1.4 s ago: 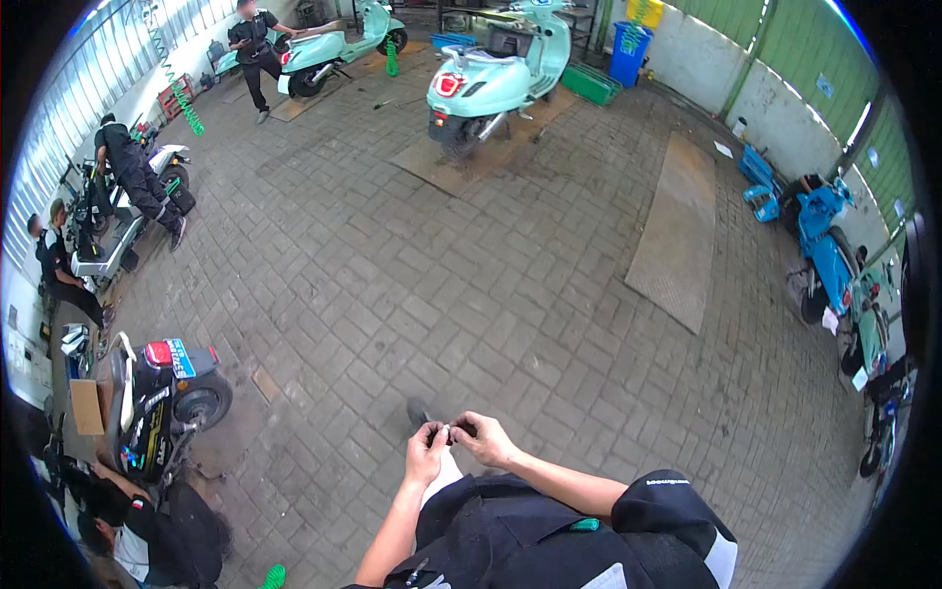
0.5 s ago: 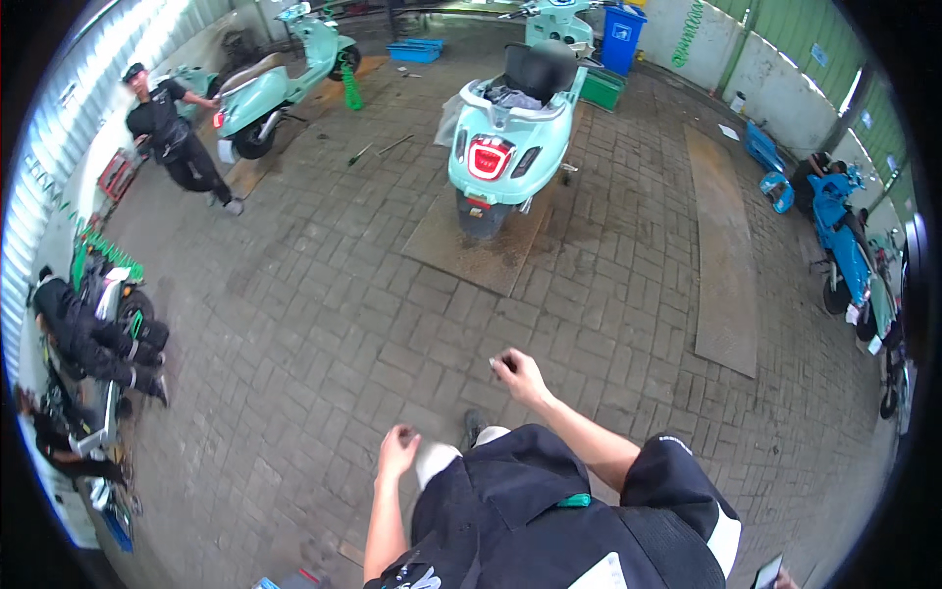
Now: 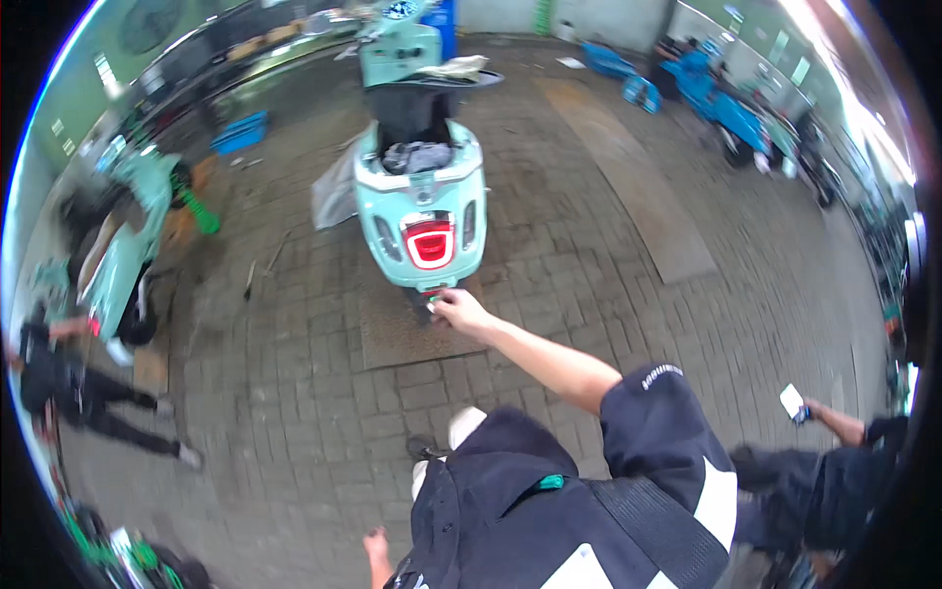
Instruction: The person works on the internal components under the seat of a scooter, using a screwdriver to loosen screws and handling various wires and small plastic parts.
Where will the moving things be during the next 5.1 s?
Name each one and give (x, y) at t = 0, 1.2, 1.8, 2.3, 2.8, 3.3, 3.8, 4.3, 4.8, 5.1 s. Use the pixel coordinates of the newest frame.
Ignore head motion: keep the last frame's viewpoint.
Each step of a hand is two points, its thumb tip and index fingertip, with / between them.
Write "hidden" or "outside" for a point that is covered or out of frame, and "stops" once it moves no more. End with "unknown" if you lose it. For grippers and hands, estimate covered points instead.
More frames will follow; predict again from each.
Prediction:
small white plastic connector: (433, 305) (414, 166) hidden hidden hidden hidden hidden hidden hidden hidden
left hand: (380, 525)/(382, 531) (335, 177)/(337, 176) (401, 172)/(411, 148) (400, 171)/(411, 150) (401, 172)/(413, 151) (402, 172)/(413, 152) (403, 168)/(412, 151) (405, 165)/(413, 145) (339, 193)/(336, 193) (330, 214)/(329, 215)
right hand: (433, 305)/(436, 313) (415, 164)/(418, 165) (417, 165)/(424, 166) (415, 165)/(421, 164) (416, 164)/(423, 164) (417, 164)/(424, 164) (411, 161)/(419, 160) (407, 163)/(420, 154) (356, 123)/(357, 119) (401, 141)/(408, 142)

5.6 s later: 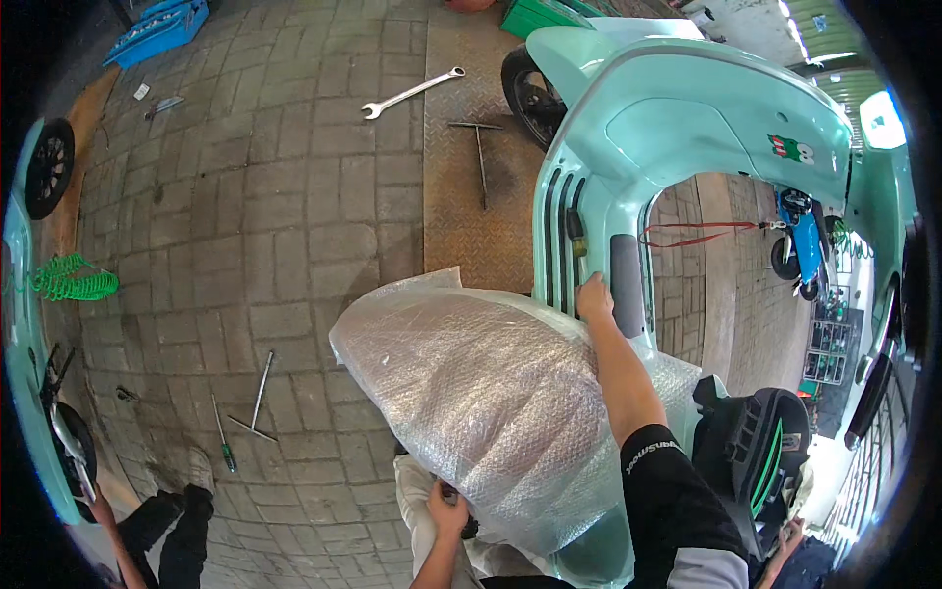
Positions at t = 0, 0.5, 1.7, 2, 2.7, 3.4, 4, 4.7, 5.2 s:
flathead screwdriver with black and yellow handle: (580, 247) (642, 404) outside outside stops
left hand: (462, 490)/(449, 480) (452, 522)/(439, 509) (649, 579)/(681, 553) stops
right hand: (579, 287)/(591, 288) (614, 409)/(604, 410) (685, 576)/(688, 579) (680, 571)/(683, 570) stops

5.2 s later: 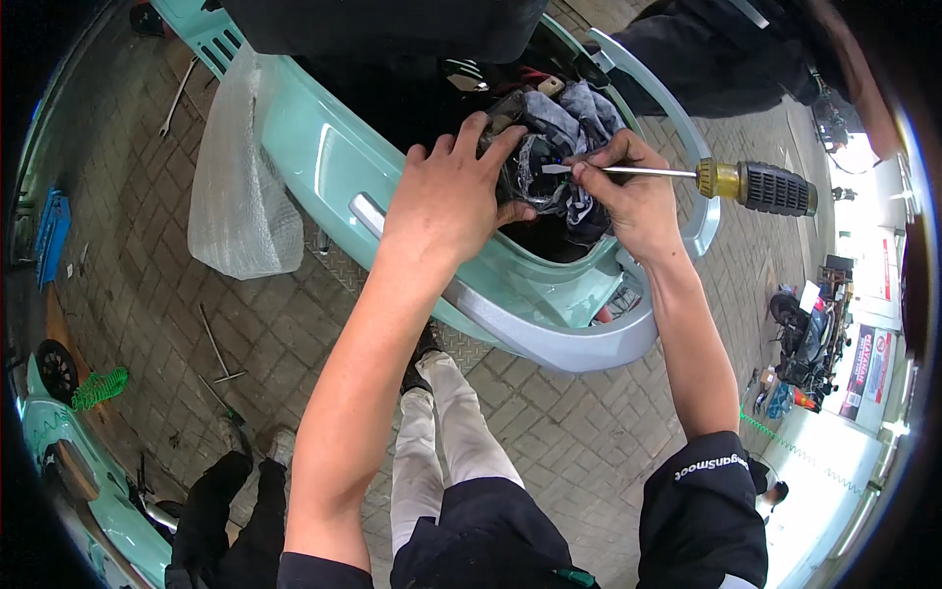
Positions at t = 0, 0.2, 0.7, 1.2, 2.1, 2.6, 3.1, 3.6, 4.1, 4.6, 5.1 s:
flathead screwdriver with black and yellow handle: (706, 177) (705, 177) (780, 232) (609, 297) (222, 62) (246, 63) (231, 76) stops
black electrical module wrapped in clear plastic: (536, 171) (532, 171) (526, 172) (508, 166) stops
left hand: (523, 209)/(514, 127) (522, 209)/(511, 128) (523, 212)/(509, 126) (335, 395)/(312, 379) (308, 417)/(305, 416) (293, 424)/(293, 424) (279, 399)/(279, 398) (297, 432)/(296, 429) (295, 442)/(293, 437) (344, 456)/(339, 451) (347, 458)/(343, 453)
right hand: (577, 169)/(594, 171) (573, 168)/(592, 171) (671, 168)/(680, 157) (582, 375)/(567, 362) (238, 63)/(248, 58) (268, 72)/(277, 66) (224, 129)/(224, 108) (312, 328)/(305, 304) (542, 347)/(539, 322) (570, 203)/(577, 125) (545, 221)/(543, 125)

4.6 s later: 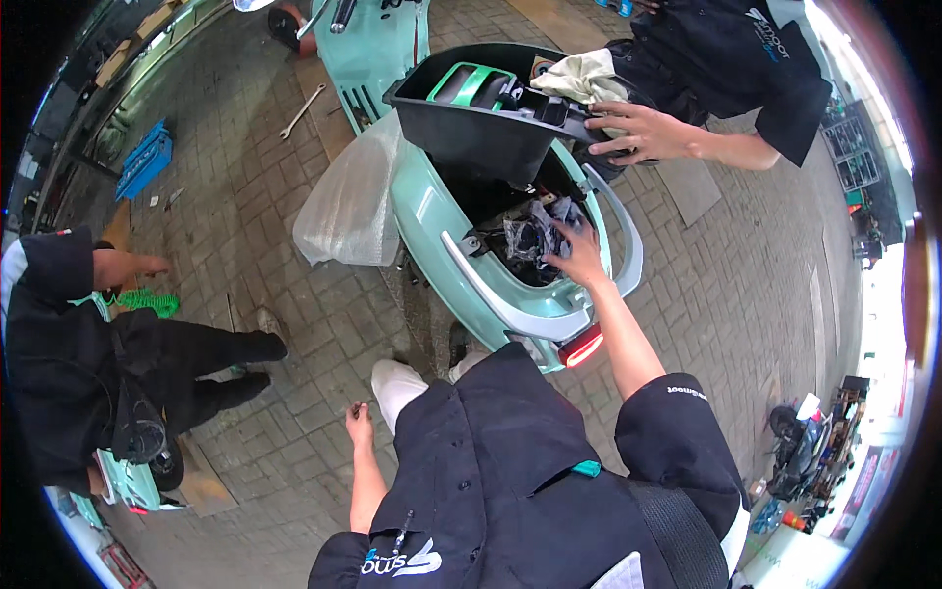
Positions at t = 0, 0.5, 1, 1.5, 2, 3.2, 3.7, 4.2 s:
flathead screwdriver with black and yellow handle: (362, 125) (362, 125) (362, 125) (362, 125) (362, 125) (285, 206) (608, 258) (609, 274)
left hand: (364, 404)/(360, 403) (368, 403)/(364, 403) (386, 318)/(378, 310) (398, 314)/(390, 306) (354, 414)/(350, 421) (332, 277)/(331, 276) (500, 241)/(484, 206) (516, 269)/(521, 220)
right hand: (547, 262)/(558, 221) (533, 271)/(542, 219) (540, 273)/(549, 221) (526, 255)/(538, 222) (354, 193)/(351, 177) (310, 218)/(312, 225) (536, 260)/(536, 256) (553, 252)/(555, 250)

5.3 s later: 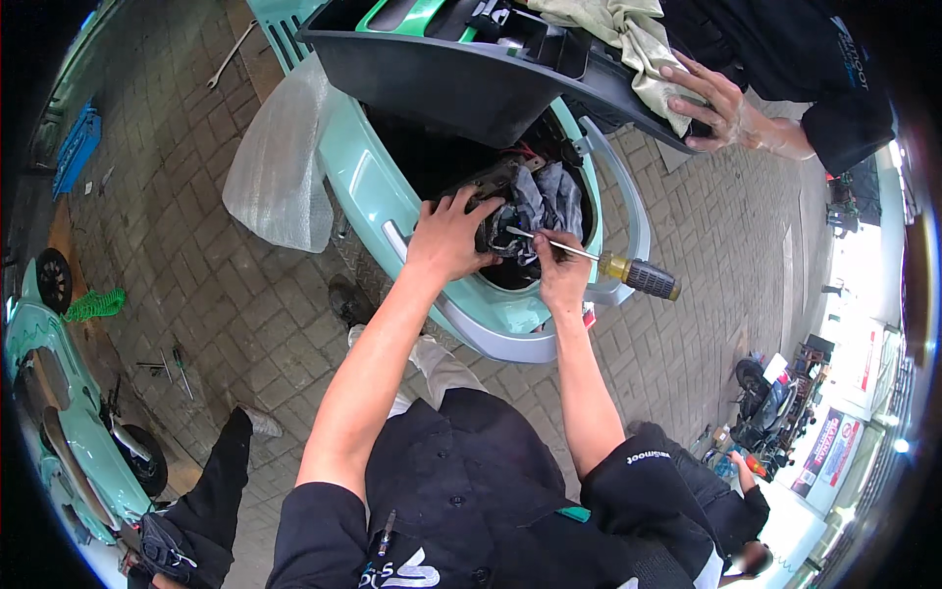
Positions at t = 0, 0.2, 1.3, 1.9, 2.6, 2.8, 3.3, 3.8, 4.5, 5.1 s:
flathead screwdriver with black and yellow handle: (608, 264) (606, 265) (605, 265) (604, 264) (603, 264) (601, 263) (604, 263) (612, 241) (631, 254) (604, 241)
black electrical module wrapped in clear plastic: (503, 233) (502, 233) (509, 232) (508, 231) (509, 232) (508, 232) (509, 232) (514, 235) (516, 246) (547, 242)
left hand: (492, 260)/(498, 200) (494, 259)/(498, 200) (494, 258)/(497, 199) (495, 257)/(496, 199) (495, 258)/(496, 198) (495, 258)/(496, 197) (494, 258)/(494, 197) (492, 256)/(494, 197) (502, 223)/(501, 221) (512, 186)/(521, 181)
right hand: (537, 239)/(541, 235) (536, 237)/(539, 235) (535, 236)/(538, 236) (535, 235)/(538, 235) (533, 235)/(537, 235) (534, 234)/(536, 234) (535, 235)/(538, 234) (547, 224)/(543, 223) (596, 283)/(589, 275) (575, 275)/(575, 281)

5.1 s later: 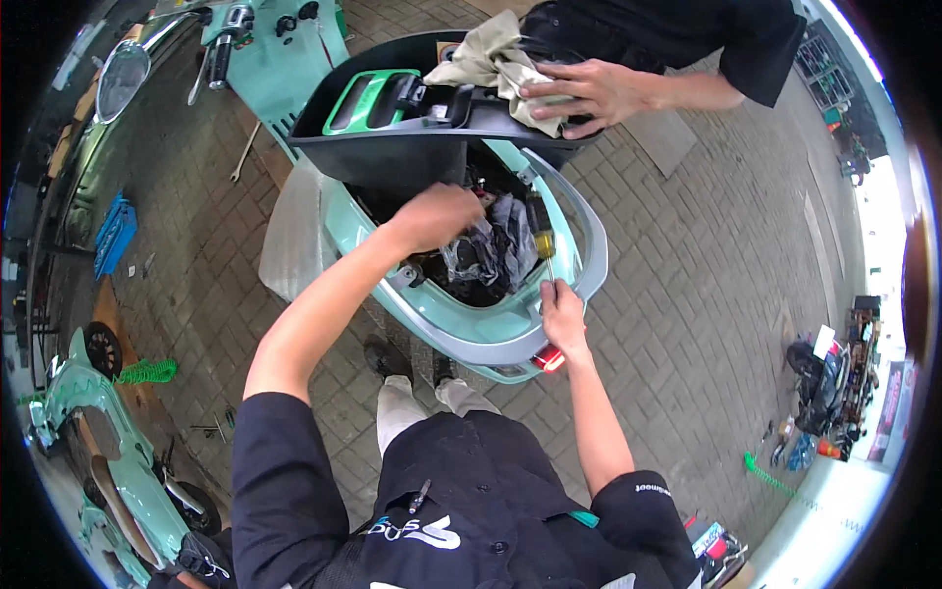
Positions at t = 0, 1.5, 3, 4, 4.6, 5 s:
flathead screwdriver with black and yellow handle: (545, 247) (594, 452) (586, 339) (464, 251) (337, 306) (320, 413)
crumpled grey-blue rag: (509, 236) (580, 463) hidden hidden hidden hidden
black electrical module wrapped in clear plastic: (469, 256) (496, 220) (486, 212) stops
small white plastic connector: hidden hidden (401, 272) (450, 290) (484, 339) (499, 281)
left hand: (456, 223)/(463, 217) (493, 176)/(490, 181) (397, 274)/(407, 265) (444, 291)/(453, 287) (305, 293)/(322, 277) (312, 396)/(312, 398)
right hand: (537, 286)/(543, 293) (577, 480)/(588, 482) (575, 368)/(572, 361) (450, 299)/(452, 292) (486, 339)/(491, 332) (505, 282)/(501, 276)

